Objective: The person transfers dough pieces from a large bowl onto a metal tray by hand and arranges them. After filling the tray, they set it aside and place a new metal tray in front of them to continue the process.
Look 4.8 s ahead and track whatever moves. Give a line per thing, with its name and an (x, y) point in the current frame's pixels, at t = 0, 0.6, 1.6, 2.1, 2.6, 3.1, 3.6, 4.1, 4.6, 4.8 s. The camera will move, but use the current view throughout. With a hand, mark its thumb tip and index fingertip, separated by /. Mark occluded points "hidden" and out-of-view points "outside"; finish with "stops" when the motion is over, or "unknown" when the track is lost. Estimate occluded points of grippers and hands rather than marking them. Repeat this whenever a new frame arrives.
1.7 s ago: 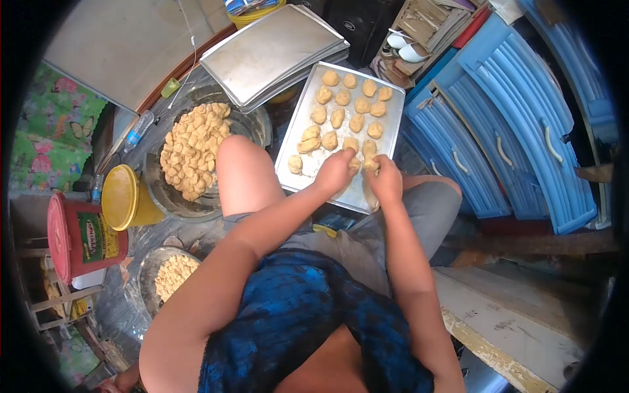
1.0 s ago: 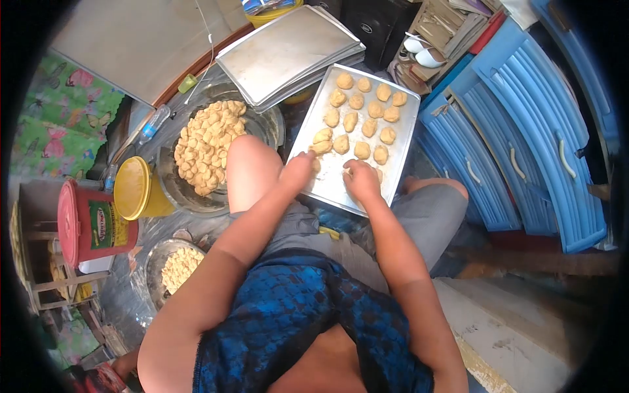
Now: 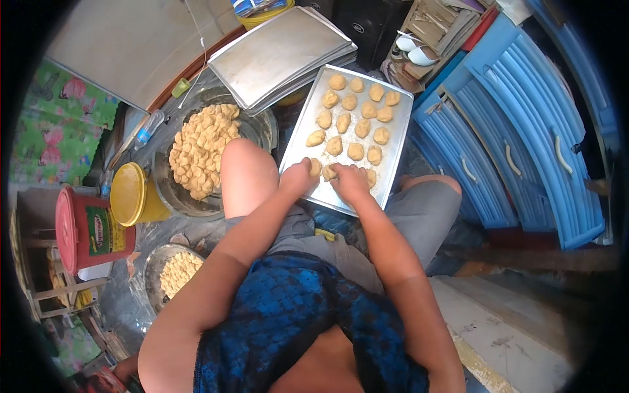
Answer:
dough piece: (381, 136) (381, 136) (381, 136) (381, 136) (381, 136) (381, 136) (381, 136) (379, 139) (388, 117) (387, 117)
left hand: (316, 178)/(306, 168) (284, 198)/(273, 189) (305, 146)/(306, 133) (328, 151)/(327, 139) (347, 159)/(351, 145) (352, 150)/(356, 138) (344, 132)/(348, 119) (360, 136)/(364, 125) (306, 146)/(305, 130) (284, 148)/(281, 134)
right hand: (332, 183)/(332, 169) (354, 179)/(354, 162) (362, 186)/(370, 171) (374, 164)/(379, 148) (370, 167)/(376, 157) (370, 166)/(376, 157) (377, 147)/(388, 132) (375, 140)/(385, 129) (385, 120)/(392, 109) (371, 115)/(377, 103)

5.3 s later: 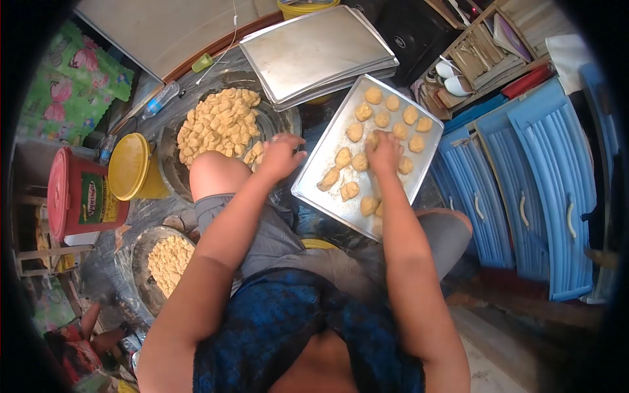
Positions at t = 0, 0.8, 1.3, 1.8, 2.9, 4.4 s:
left hand: (303, 157)/(302, 144) (335, 156)/(344, 151) (354, 197)/(355, 190) (348, 195)/(348, 189) (371, 157)/(369, 133) (268, 87)/(267, 97)
right hand: (370, 145)/(378, 133) (388, 182)/(387, 170) (380, 183)/(381, 170) (364, 206)/(367, 194) (375, 155)/(389, 137) (388, 170)/(411, 144)

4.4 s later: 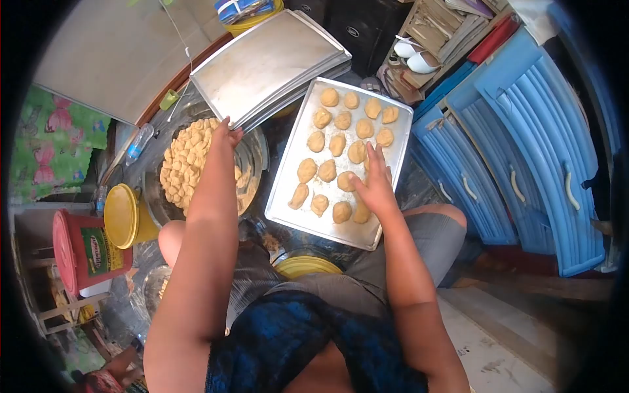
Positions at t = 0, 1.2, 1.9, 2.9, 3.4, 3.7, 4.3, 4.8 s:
metal baking tray: (265, 65) (278, 102) (334, 166) (331, 172) (315, 170) (326, 151) (177, 137) (177, 137)
left hand: (227, 115)/(229, 123) (264, 166)/(266, 159) (259, 178)/(264, 173) (273, 186)/(271, 179) (324, 144)/(316, 124) (327, 154)/(316, 131) (294, 157)/(295, 133) (179, 177)/(167, 170)
right hand: (352, 176)/(372, 144) (348, 147)/(341, 140) (390, 173)/(391, 169) (387, 181)/(400, 180) (374, 95)/(425, 70) (350, 149)/(371, 130) (349, 144)/(371, 124) (212, 181)/(204, 158)

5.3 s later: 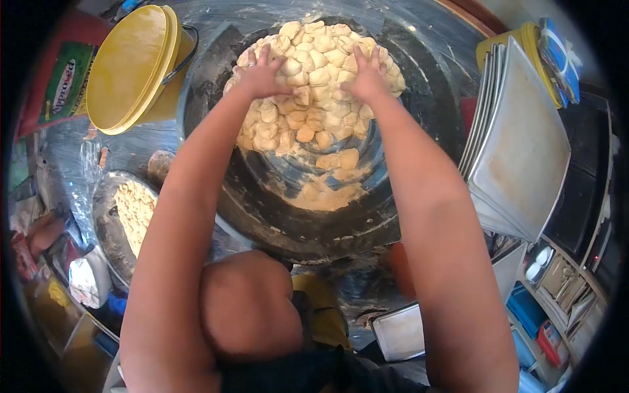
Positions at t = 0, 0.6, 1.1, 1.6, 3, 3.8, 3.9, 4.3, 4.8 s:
bunch of dough pieces: hidden hidden (294, 134) (307, 140) (301, 196) (303, 193) (307, 192) (461, 307) (458, 316)
left hand: (293, 96)/(283, 56) (266, 89)/(245, 62) (254, 99)/(238, 85) (292, 134)/(275, 110) (303, 197)/(293, 167) (288, 196)/(296, 170) (291, 199)/(303, 173) (450, 324)/(483, 280) (442, 325)/(474, 301)
right hand: (340, 87)/(356, 47) (315, 122)/(317, 107) (309, 100)/(299, 81) (322, 114)/(335, 88) (293, 212)/(310, 174) (301, 203)/(319, 177) (307, 206)/(323, 179) (455, 333)/(485, 290) (449, 330)/(476, 313)

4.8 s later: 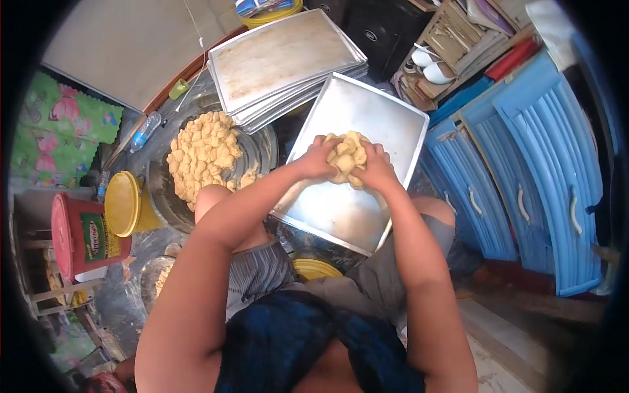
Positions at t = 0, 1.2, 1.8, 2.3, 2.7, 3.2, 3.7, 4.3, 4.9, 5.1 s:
bunch of dough pieces: (347, 158) (349, 173) stops
dough piece: hidden (372, 118) (376, 115) (379, 113) (383, 108) stops
dough piece: hidden (335, 141) (335, 141) (335, 141) (335, 141) (338, 123) (335, 113) stops
left hand: (334, 175)/(340, 138) (336, 110)/(336, 97) (337, 116)/(345, 101) (339, 115)/(344, 96) (340, 119)/(350, 103) (333, 132)/(342, 117) (334, 120)/(335, 105) (331, 124)/(334, 112) (331, 123)/(334, 112) (328, 118)/(333, 114)
right hand: (352, 173)/(363, 142) (375, 104)/(384, 93) (363, 108)/(373, 95) (379, 118)/(388, 111) (373, 124)/(382, 119) (405, 127)/(409, 118) (395, 122)/(400, 109) (362, 106)/(367, 95) (376, 98)/(384, 84) (395, 116)/(406, 105)

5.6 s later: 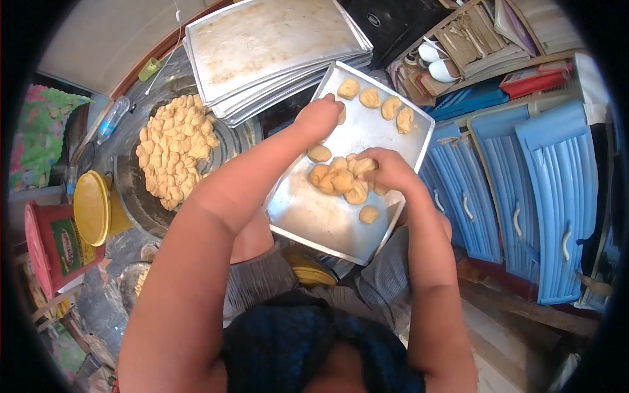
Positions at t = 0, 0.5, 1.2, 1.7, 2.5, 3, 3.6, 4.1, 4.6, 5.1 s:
dough piece: (365, 165) (358, 118) stops
dough piece: hidden hidden hidden hidden (329, 177) (333, 148) (350, 146) (331, 135) (319, 141) (322, 143)
dough piece: hidden hidden hidden hidden hidden (356, 194) (353, 194) (350, 150) stops
left hand: (331, 115)/(337, 112) (333, 118)/(337, 115) (353, 142)/(365, 127) (362, 157)/(375, 142) (328, 177)/(331, 168) (332, 146)/(337, 133) (345, 152)/(348, 144) (341, 134)/(339, 130) (315, 137)/(317, 126) (319, 136)/(324, 126)
right hand: (363, 178)/(360, 157) (356, 135)/(363, 118) (382, 136)/(391, 126) (402, 144)/(404, 140) (392, 178)/(403, 165) (376, 183)/(364, 176) (357, 202)/(354, 185) (337, 169)/(344, 151) (334, 179)/(345, 172) (306, 193)/(303, 178)

